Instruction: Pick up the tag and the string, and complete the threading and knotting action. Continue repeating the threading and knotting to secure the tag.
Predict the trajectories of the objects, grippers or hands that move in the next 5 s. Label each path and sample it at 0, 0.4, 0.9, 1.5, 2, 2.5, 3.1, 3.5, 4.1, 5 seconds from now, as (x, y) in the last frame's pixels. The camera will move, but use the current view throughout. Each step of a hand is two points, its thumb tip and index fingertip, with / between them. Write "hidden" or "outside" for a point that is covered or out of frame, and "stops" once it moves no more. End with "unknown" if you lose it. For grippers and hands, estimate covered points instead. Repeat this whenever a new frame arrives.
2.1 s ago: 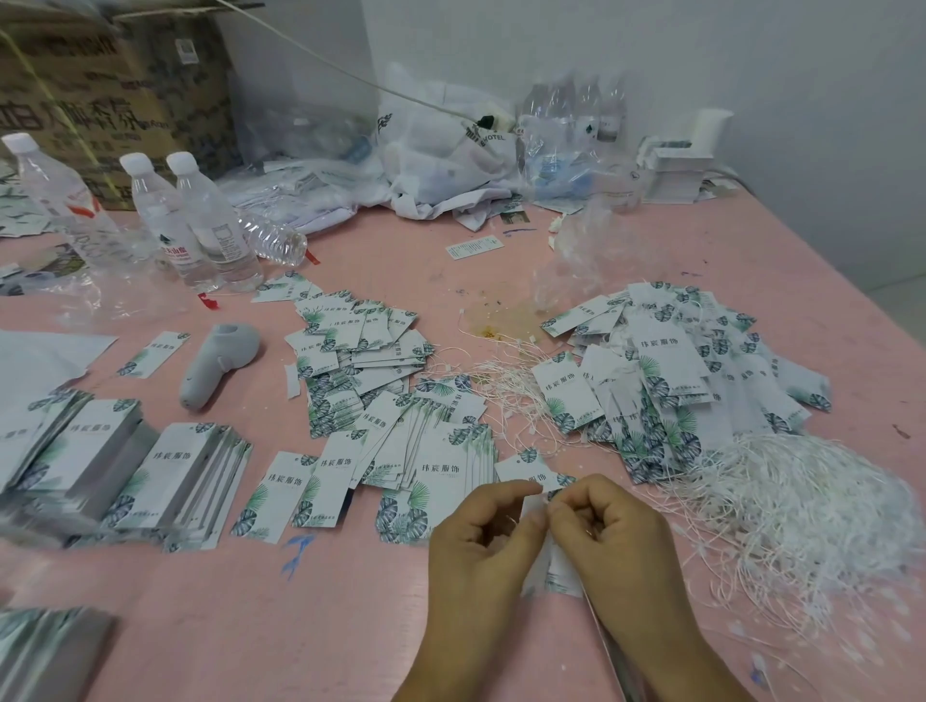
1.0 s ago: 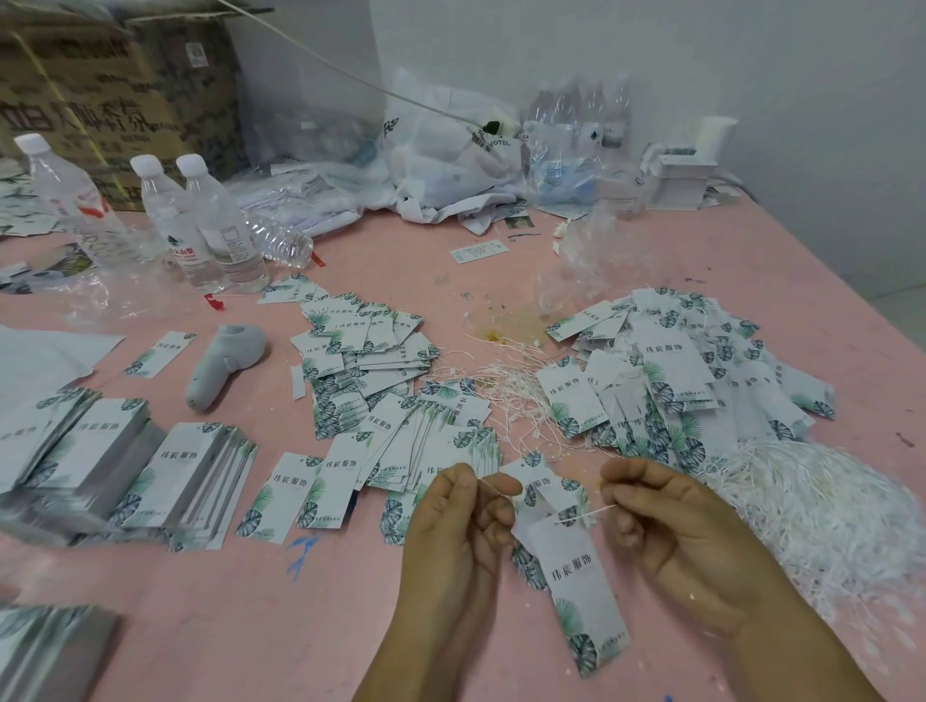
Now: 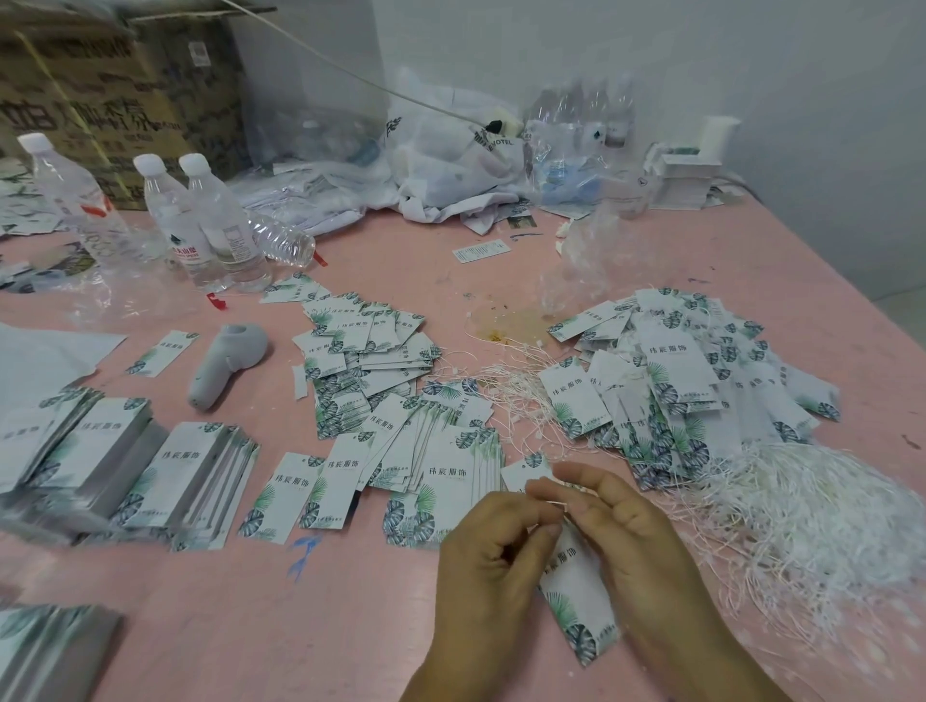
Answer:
white leaf-print tag pair: (576, 591) (573, 602) (570, 587) (571, 588) (582, 596) (590, 608) (552, 578) (573, 530) (561, 526) (679, 366)
thin white string: (557, 501) (555, 504) (551, 508) (551, 507) (557, 516) (571, 534) (485, 505) (525, 496) hidden hidden
left hand: (549, 522)/(569, 513) (543, 516)/(557, 498) (544, 514)/(552, 515) (557, 520)/(542, 493) (562, 528)/(548, 499) (576, 535)/(584, 513) (490, 497)/(468, 474) (526, 506)/(521, 491) (532, 525)/(550, 487) (494, 504)/(514, 486)
right hand: (568, 494)/(552, 465) (560, 516)/(531, 485) (552, 515)/(551, 504) (553, 509)/(551, 504) (551, 520)/(550, 520) (573, 549)/(562, 540) (540, 570)/(523, 511) (579, 512)/(547, 476) (571, 513)/(541, 480) (524, 533)/(546, 458)

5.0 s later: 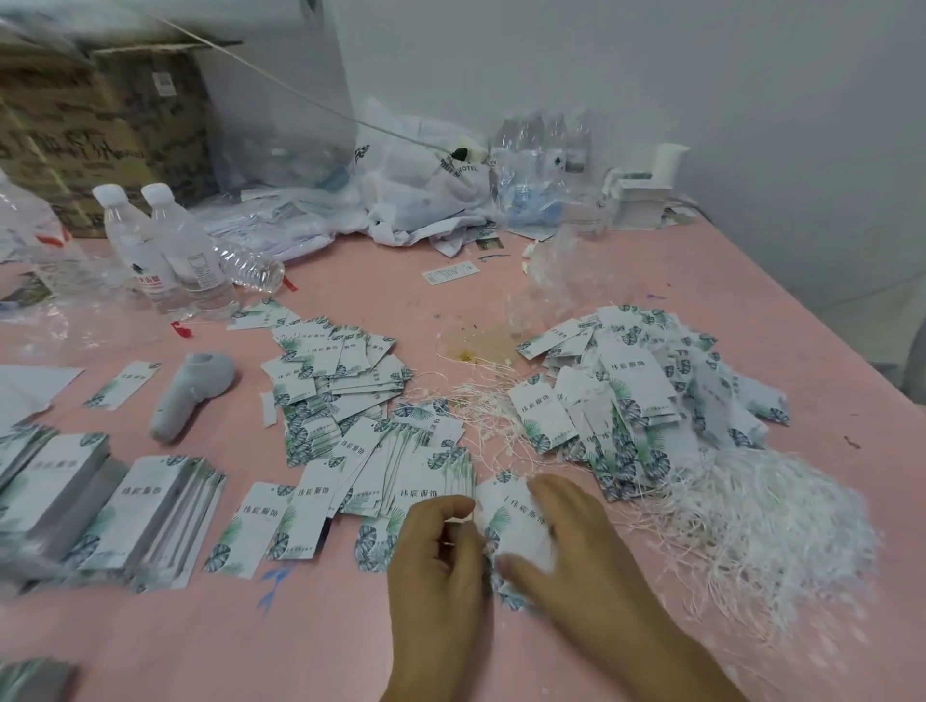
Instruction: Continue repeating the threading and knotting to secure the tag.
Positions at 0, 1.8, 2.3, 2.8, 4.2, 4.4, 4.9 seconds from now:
thin white string: hidden hidden hidden hidden (586, 496) (519, 539) (505, 536)

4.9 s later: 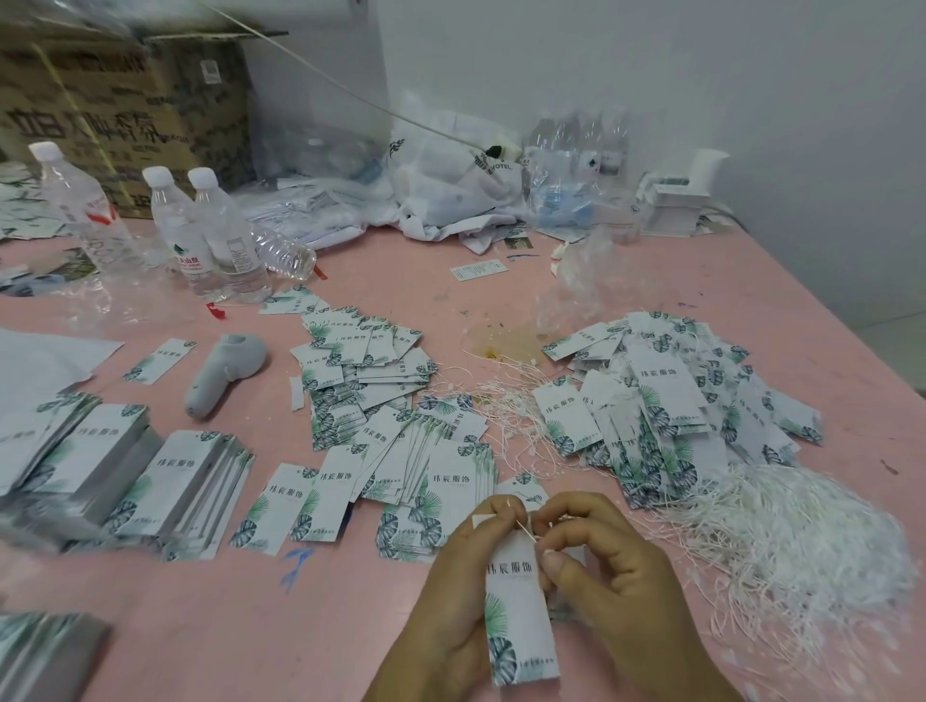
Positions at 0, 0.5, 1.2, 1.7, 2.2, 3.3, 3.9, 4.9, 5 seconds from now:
white leaf-print tag pair: (515, 601) (492, 574) (529, 603) (535, 613) (539, 596) (546, 579) (522, 586) (510, 567) (510, 568)
thin white string: (530, 534) (544, 507) (542, 523) (545, 523) (554, 521) hidden (546, 537) (582, 515) (589, 497)
left hand: (535, 516)/(528, 524) (480, 485)/(486, 492) (544, 519)/(544, 526) (543, 520)/(562, 530) (546, 554)/(564, 520) (546, 555)/(568, 510) (556, 542)/(552, 517) (527, 518)/(518, 495) (527, 515)/(516, 493)
right hand: (543, 555)/(534, 554) (637, 487)/(640, 490) (533, 540)/(536, 513) (547, 521)/(538, 518) (558, 524)/(557, 516) (555, 529)/(551, 524) (549, 543)/(550, 532) (613, 494)/(595, 481) (639, 485)/(625, 477)

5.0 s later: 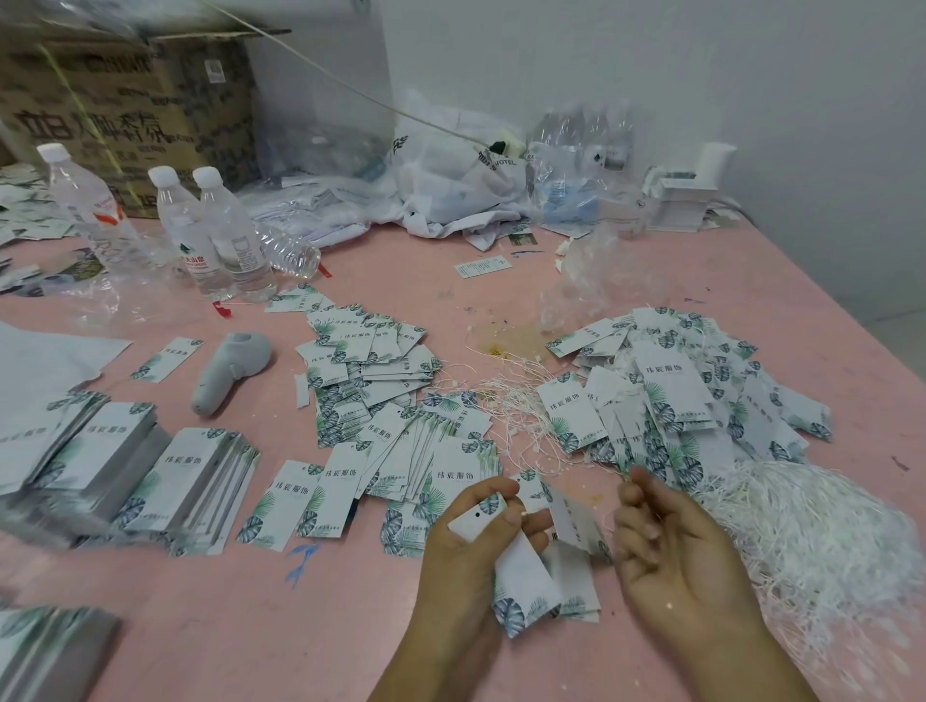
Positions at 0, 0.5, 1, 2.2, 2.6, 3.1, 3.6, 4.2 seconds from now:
white leaf-print tag pair: (514, 564) (526, 575) (534, 562) (546, 564) (555, 548) (545, 545) (542, 549) (558, 566)
thin white string: (593, 494) (541, 526) (538, 532) (547, 523) (502, 496) (476, 500) (470, 506) (559, 525)
left hand: (531, 512)/(519, 489) (549, 524)/(538, 501) (528, 545)/(526, 524) (551, 522)/(545, 515) (469, 489)/(480, 486) (452, 480)/(459, 482) (450, 476)/(457, 480) (546, 529)/(537, 510)
right hand: (643, 482)/(630, 473) (541, 536)/(531, 519) (542, 537)/(538, 535) (546, 538)/(547, 530) (618, 516)/(602, 472) (592, 551)/(583, 544) (591, 535)/(596, 539) (566, 543)/(568, 517)

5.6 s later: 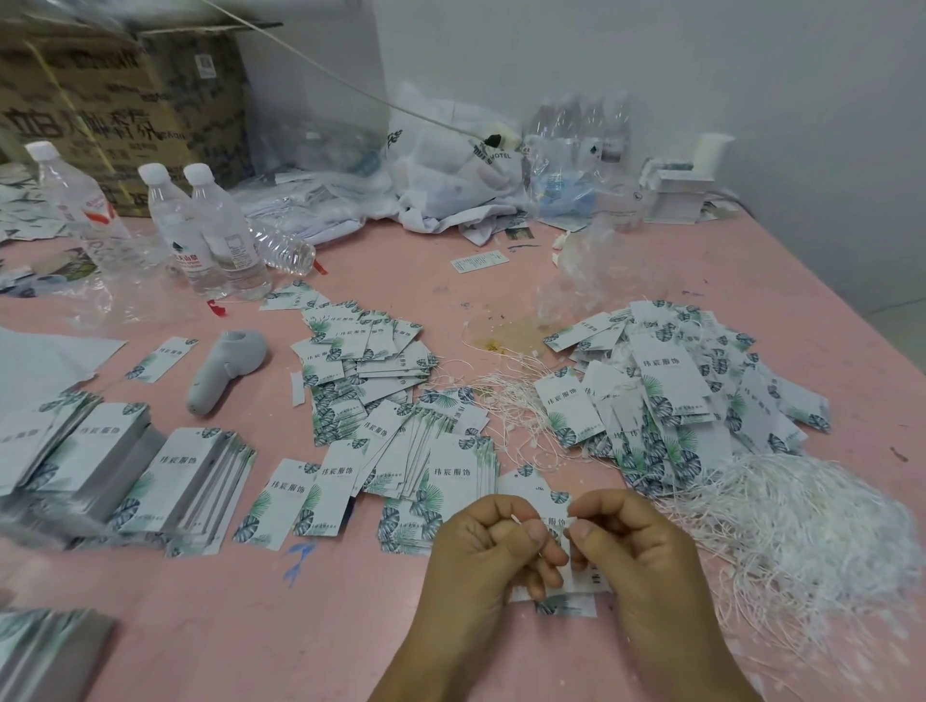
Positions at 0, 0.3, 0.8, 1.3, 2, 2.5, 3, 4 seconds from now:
white leaf-print tag pair: (564, 564) (560, 566) (566, 569) (560, 568) (558, 579) (556, 578) (563, 575) (531, 568)
thin white string: (557, 524) (557, 524) (565, 525) (556, 526) (547, 530) (547, 530) (552, 527) (456, 522)
left hand: (553, 526)/(546, 525) (545, 525)/(562, 520) (540, 526)/(570, 525) (539, 524)/(554, 519) (538, 519)/(550, 531) (536, 517)/(551, 528) (537, 524)/(549, 540) (450, 463)/(467, 465)
right hand: (567, 531)/(565, 513) (568, 529)/(565, 515) (570, 527)/(567, 510) (559, 535)/(559, 517) (549, 543)/(548, 527) (547, 543)/(548, 523) (549, 536)/(556, 518) (513, 592)/(506, 496)

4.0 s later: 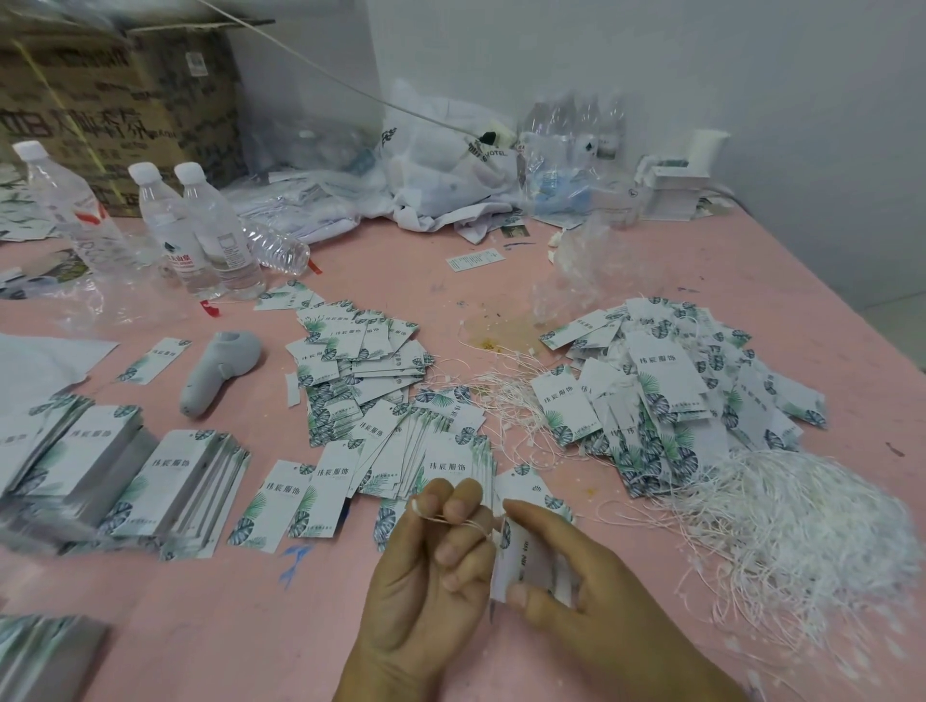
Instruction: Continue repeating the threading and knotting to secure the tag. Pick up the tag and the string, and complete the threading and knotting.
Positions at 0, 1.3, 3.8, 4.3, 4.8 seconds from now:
white leaf-print tag pair: (528, 567) (658, 417) (667, 366) stops
left hand: (445, 463)/(463, 465) (525, 519)/(538, 512) unknown
right hand: (510, 593)/(502, 495) (667, 420)/(664, 405) unknown

